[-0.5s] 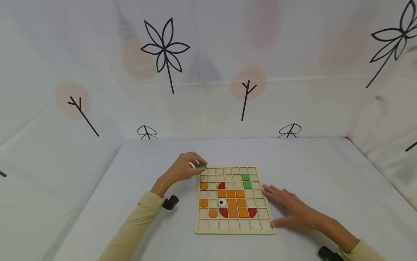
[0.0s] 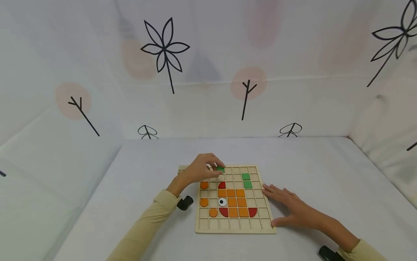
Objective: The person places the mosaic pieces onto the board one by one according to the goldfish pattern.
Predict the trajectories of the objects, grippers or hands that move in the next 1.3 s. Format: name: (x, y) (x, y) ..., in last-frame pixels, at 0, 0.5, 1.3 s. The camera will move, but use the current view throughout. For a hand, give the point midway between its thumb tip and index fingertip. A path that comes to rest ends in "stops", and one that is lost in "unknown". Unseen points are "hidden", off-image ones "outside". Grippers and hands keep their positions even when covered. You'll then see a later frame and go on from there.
green mosaic tile: (220, 170) (239, 176) (255, 182)
left hand: (229, 172) (247, 178) (264, 185)

